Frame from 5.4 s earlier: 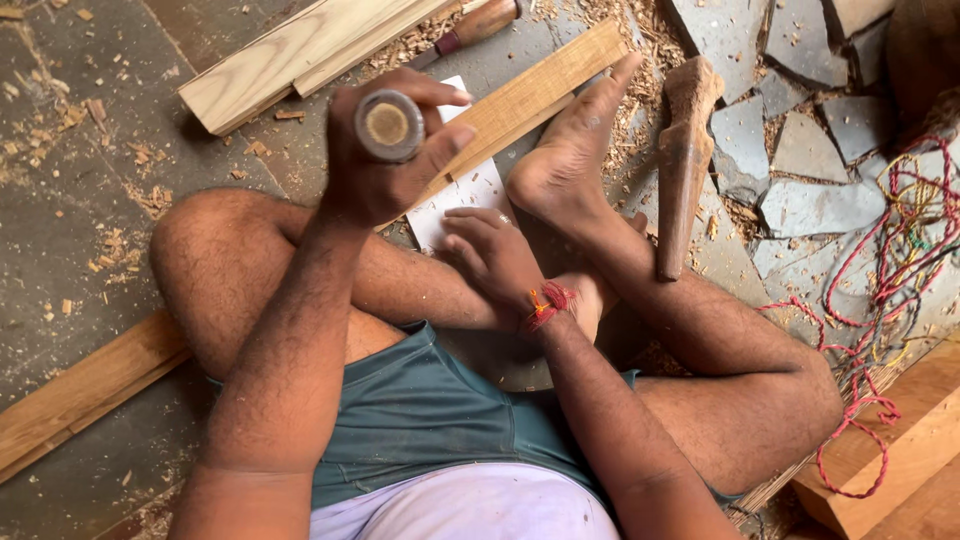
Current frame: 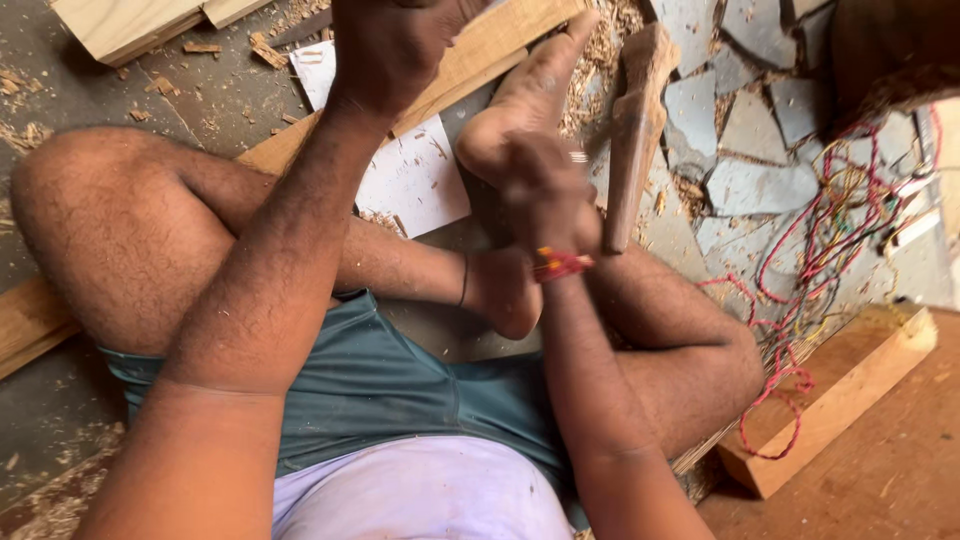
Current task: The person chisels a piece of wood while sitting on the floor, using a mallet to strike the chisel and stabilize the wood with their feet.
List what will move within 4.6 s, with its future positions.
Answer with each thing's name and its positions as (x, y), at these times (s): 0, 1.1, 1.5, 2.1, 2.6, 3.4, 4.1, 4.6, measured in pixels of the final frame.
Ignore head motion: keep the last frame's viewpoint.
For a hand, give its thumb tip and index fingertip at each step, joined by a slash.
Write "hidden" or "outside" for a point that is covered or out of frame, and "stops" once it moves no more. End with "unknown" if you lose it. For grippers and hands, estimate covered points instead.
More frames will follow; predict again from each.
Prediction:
wooden-handled chisel with metal ring: hidden outside outside (450, 74) (555, 94) (701, 169) (688, 177) (683, 157)
long brown wooden plank with mortise: (278, 154) (278, 154) (278, 154) (278, 154) (278, 154) (278, 154) (29, 198) outside
left hand: outside/(454, 22) outside outside (478, 66)/(505, 30) (318, 77)/(296, 11) (419, 311)/(428, 286) (497, 332)/(492, 316) (382, 275)/(383, 254)
right hand: (504, 150)/(505, 133) (572, 110)/(578, 103) (518, 153)/(533, 136) (488, 175)/(482, 151) (574, 200)/(563, 195) (658, 181)/(648, 183) (631, 198)/(639, 205) (642, 173)/(650, 175)

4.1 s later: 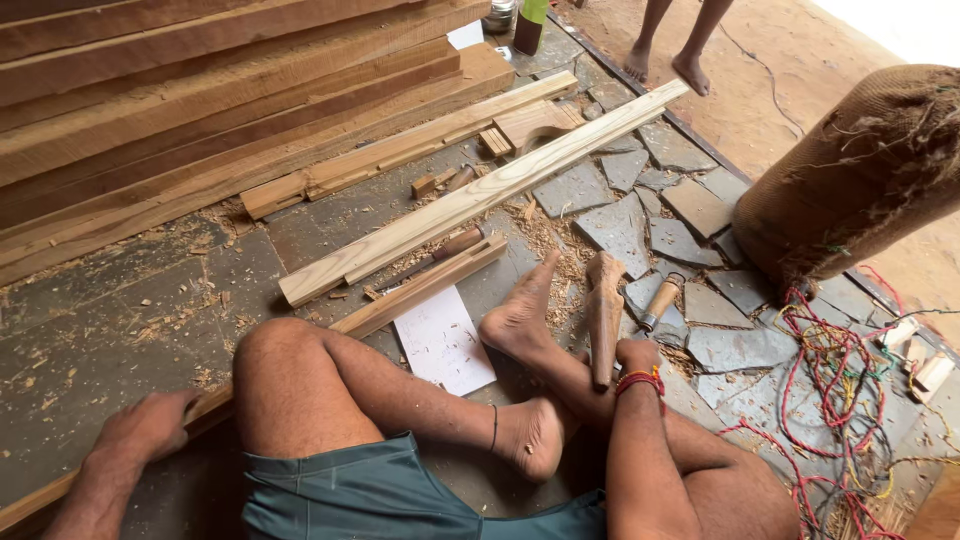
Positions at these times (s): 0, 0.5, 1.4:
long brown wooden plank with mortise: (225, 397) (128, 451) (112, 324)
left hand: (536, 469)/(525, 449) (429, 426)/(426, 404) (137, 336)/(123, 296)
right hand: (621, 337)/(635, 343) (619, 317)/(631, 319) (612, 318)/(625, 322)

